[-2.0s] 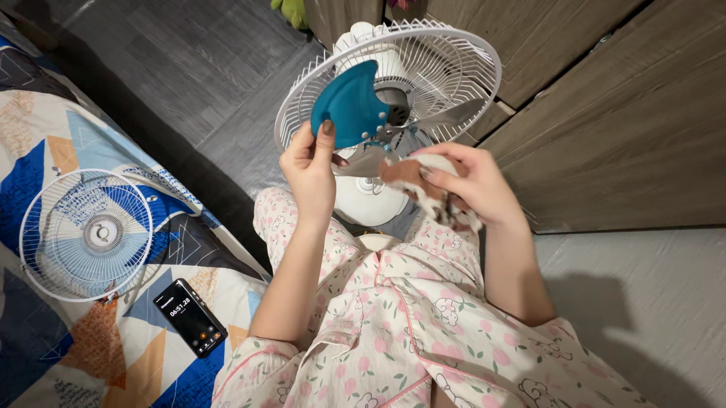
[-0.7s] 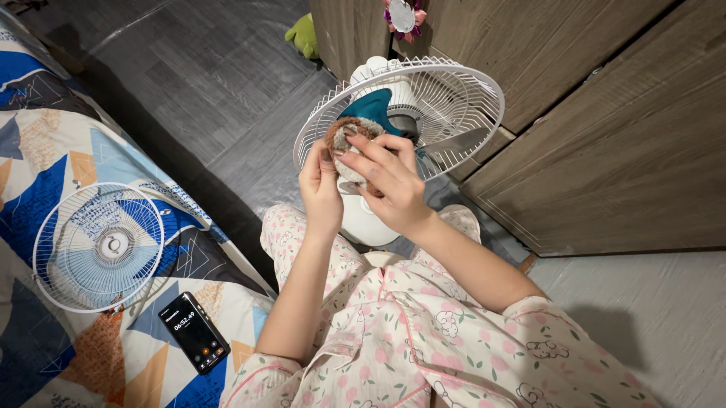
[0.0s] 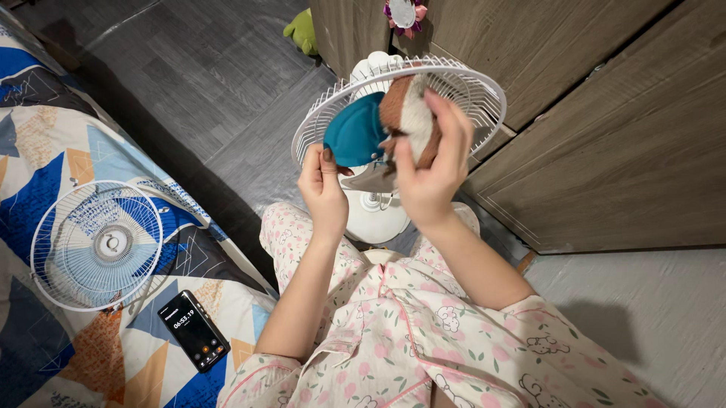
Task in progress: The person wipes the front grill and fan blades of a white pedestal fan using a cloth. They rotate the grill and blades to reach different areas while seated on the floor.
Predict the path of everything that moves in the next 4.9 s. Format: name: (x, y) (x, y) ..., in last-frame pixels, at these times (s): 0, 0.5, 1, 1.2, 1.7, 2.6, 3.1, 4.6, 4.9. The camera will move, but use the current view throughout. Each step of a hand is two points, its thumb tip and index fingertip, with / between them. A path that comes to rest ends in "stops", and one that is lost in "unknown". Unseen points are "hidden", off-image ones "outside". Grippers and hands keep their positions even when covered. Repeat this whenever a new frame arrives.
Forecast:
brown and white striped cloth: (410, 116) (365, 155) (367, 128) (355, 119) (395, 149) (388, 165) (400, 172) (406, 163) (382, 124)
teal and grey fan blade assembly: (380, 147) (393, 143) (393, 141) (389, 141) (383, 143) (386, 146) (389, 145) (380, 147) (378, 146)
left hand: (326, 148)/(342, 153) (326, 155)/(343, 159) (323, 150)/(332, 140) (321, 151)/(330, 142) (328, 153)/(335, 146) (321, 160)/(335, 160) (319, 162)/(331, 172) (369, 138)/(369, 131) (359, 141)/(360, 132)
right hand: (402, 136)/(424, 99) (365, 194)/(352, 171) (365, 176)/(360, 154) (358, 154)/(343, 136) (385, 182)/(372, 170) (390, 196)/(380, 183) (416, 193)/(402, 179) (419, 185)/(417, 163) (382, 155)/(369, 142)

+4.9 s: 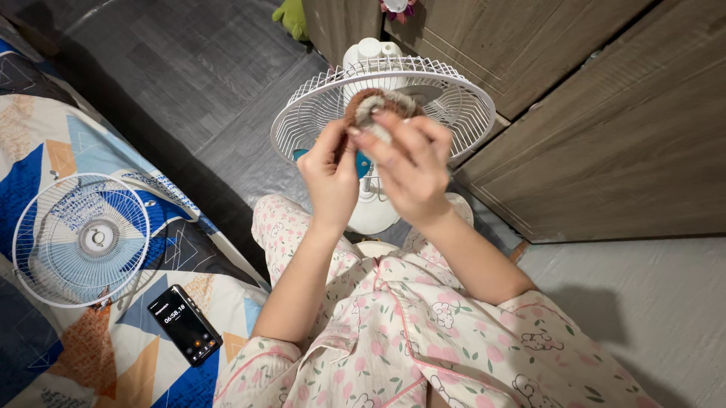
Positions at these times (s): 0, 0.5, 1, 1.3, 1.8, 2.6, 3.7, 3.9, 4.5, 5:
brown and white striped cloth: (377, 113) (452, 98) (397, 136) (404, 99) (385, 145) (415, 83) (374, 154) (398, 145) (398, 114) (434, 135)
teal and grey fan blade assembly: (372, 136) (385, 132) (388, 132) (383, 133) (388, 131) (385, 135) (390, 128) (389, 131) (383, 130) (389, 132)
left hand: (353, 131)/(354, 121) (350, 124)/(351, 119) (345, 124)/(349, 122) (347, 128)/(352, 121) (331, 125)/(347, 129) (331, 132)/(346, 129) (328, 135)/(344, 138) (330, 131)/(346, 136) (324, 130)/(344, 133) (322, 138)/(317, 134)
right hand: (377, 146)/(364, 131) (452, 126)/(452, 89) (406, 168)/(387, 146) (413, 138)/(411, 99) (387, 180)/(371, 157) (421, 121)/(416, 83) (373, 184)/(355, 161) (404, 175)/(393, 155) (396, 152)/(379, 134) (436, 165)/(475, 131)

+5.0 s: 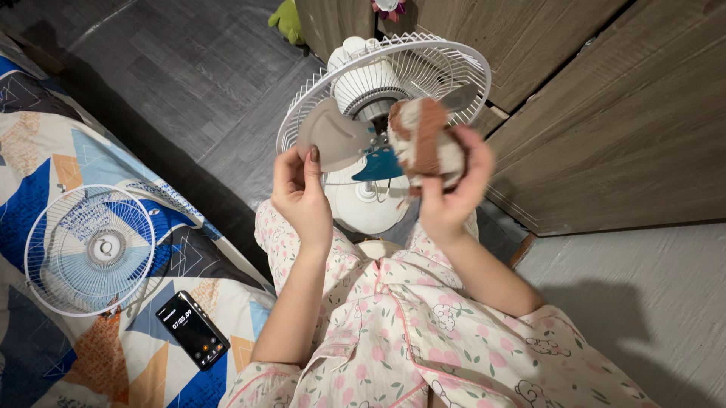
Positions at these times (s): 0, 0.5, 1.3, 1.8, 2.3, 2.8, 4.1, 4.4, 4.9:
brown and white striped cloth: (423, 141) (500, 127) (415, 162) (366, 182) (354, 114) (395, 139) (350, 157) (379, 166) (361, 120)
left hand: (312, 151)/(307, 147) (355, 167)/(342, 165) (357, 165)/(341, 141) (320, 141)/(295, 139) (324, 147)/(316, 138) (322, 146)/(312, 136) (306, 150)/(313, 141) (314, 143)/(316, 141) (318, 146)/(319, 143)
right hand: (428, 170)/(464, 134) (488, 154)/(536, 131) (346, 187)/(342, 167) (391, 195)/(375, 180) (362, 153)/(361, 115) (394, 161)/(407, 129) (352, 187)/(338, 171) (391, 189)/(385, 166) (349, 152)/(370, 112)

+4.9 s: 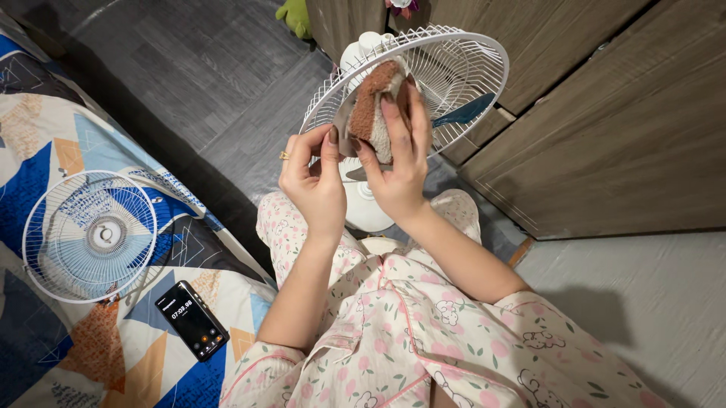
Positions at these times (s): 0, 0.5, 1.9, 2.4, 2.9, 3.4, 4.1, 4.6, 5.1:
brown and white striped cloth: (375, 109) (375, 157) (395, 154) (379, 99) (377, 166) (390, 137) (432, 133) (392, 136) (409, 93)
left hand: (331, 133)/(332, 130) (326, 135)/(327, 132) (327, 135)/(327, 130) (325, 136)/(326, 128) (316, 138)/(318, 132) (320, 136)/(320, 131) (314, 151)/(291, 142) (361, 127)/(346, 95) (351, 133)/(350, 112)
right hand: (361, 141)/(385, 101) (400, 185)/(378, 159) (400, 183)/(393, 154) (388, 135)/(388, 92) (390, 188)/(378, 166) (391, 172)/(382, 145) (425, 151)/(440, 119) (396, 164)/(388, 139) (409, 131)/(416, 88)

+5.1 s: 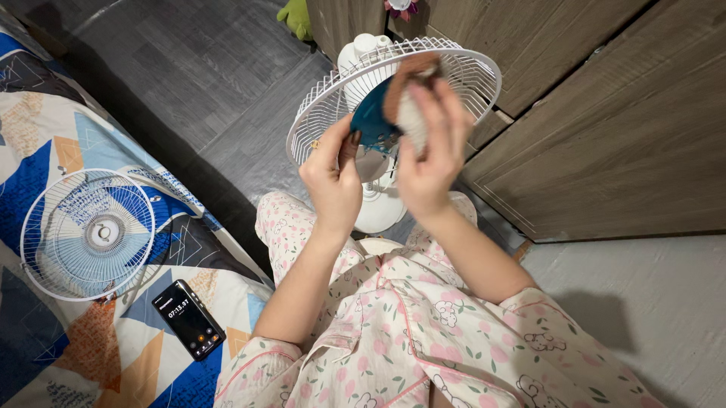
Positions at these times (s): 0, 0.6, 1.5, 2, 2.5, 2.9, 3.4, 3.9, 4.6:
brown and white striped cloth: (411, 96) (384, 157) (428, 92) (390, 143) (412, 113) (406, 119) (434, 101) (362, 150) (373, 127)
left hand: (353, 135)/(352, 115) (345, 133)/(343, 125) (335, 136)/(335, 124) (331, 135)/(329, 124) (331, 136)/(330, 124) (336, 139)/(334, 128) (341, 138)/(341, 124) (327, 133)/(329, 129) (321, 137)/(326, 137)
right hand: (410, 134)/(418, 92) (392, 183)/(377, 162) (428, 126)/(425, 85) (396, 178)/(381, 153) (415, 149)/(416, 110) (415, 144)/(407, 110) (445, 126)/(440, 90) (368, 184)/(352, 163) (380, 158)/(368, 128)

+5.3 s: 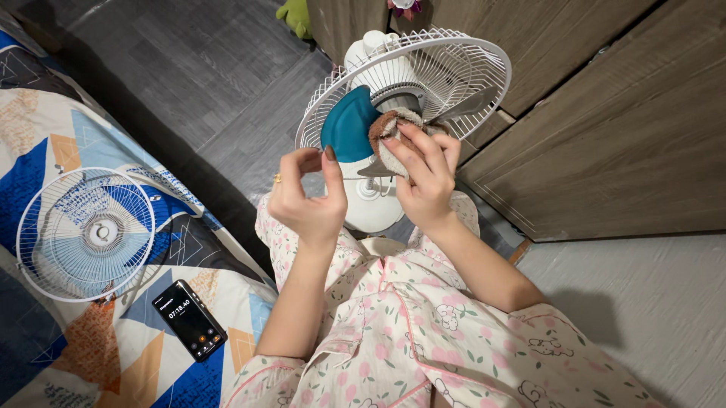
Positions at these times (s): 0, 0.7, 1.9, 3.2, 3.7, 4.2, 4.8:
brown and white striped cloth: (396, 138) (394, 147) (404, 146) (405, 158) (375, 130) (379, 137) (440, 90)
left hand: (323, 148)/(316, 154) (366, 138)/(364, 104) (339, 158)/(338, 143) (351, 131)/(346, 115) (340, 135)/(345, 124) (340, 138)/(336, 128) (334, 140)/(334, 136)
right hand: (404, 166)/(389, 140) (380, 181)/(369, 172) (412, 168)/(400, 149) (423, 177)/(409, 153) (385, 163)/(373, 134) (389, 175)/(375, 148) (451, 113)/(446, 73)

